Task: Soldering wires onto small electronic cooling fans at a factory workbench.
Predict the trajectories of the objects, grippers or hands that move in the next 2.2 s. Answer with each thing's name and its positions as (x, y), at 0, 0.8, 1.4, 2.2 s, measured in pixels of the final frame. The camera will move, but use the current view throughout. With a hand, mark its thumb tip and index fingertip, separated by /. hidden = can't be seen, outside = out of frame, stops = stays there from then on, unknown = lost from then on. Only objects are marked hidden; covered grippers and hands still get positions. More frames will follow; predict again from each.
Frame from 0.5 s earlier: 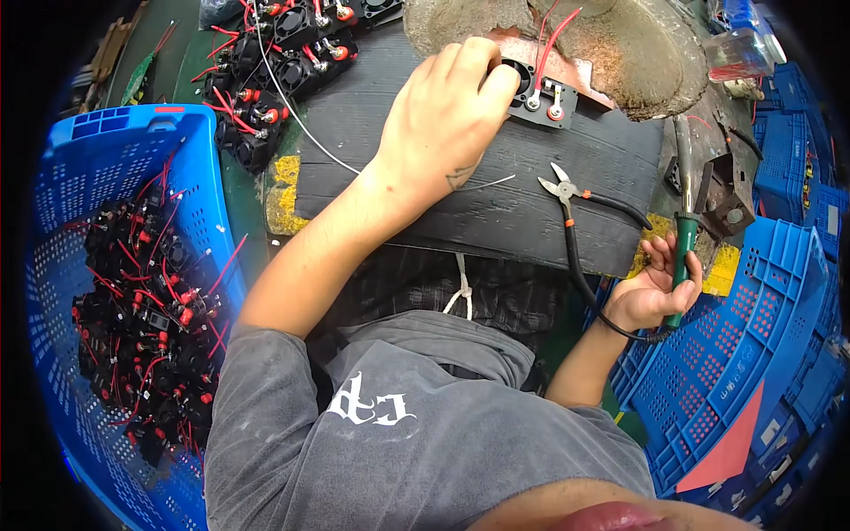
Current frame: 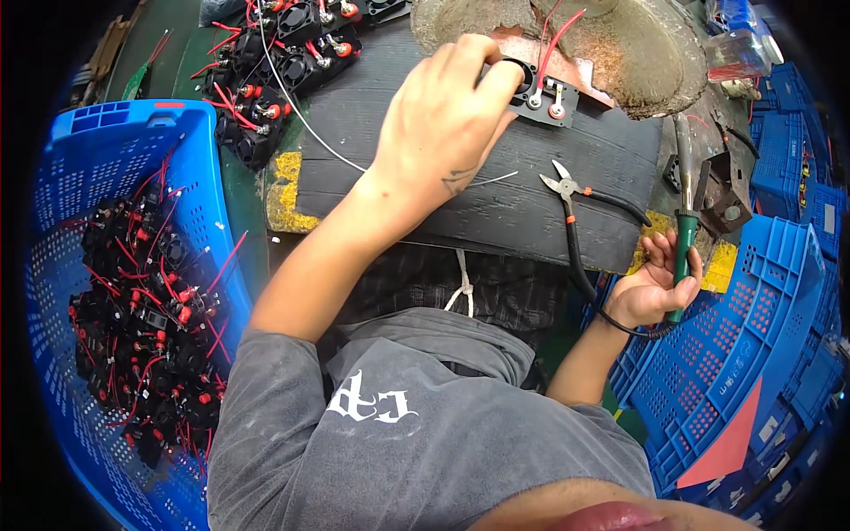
green-handled soldering iron: (687, 216) (696, 270) (664, 218) (660, 209)
silver solder wire: (327, 146) (314, 114) (338, 113) hidden
left hand: (504, 107)/(513, 79) (468, 136)/(502, 107) (482, 122)/(519, 95) unknown
right hand: (695, 282)/(688, 243) (713, 377)/(704, 339) (720, 322)/(702, 267) (725, 308)/(701, 258)

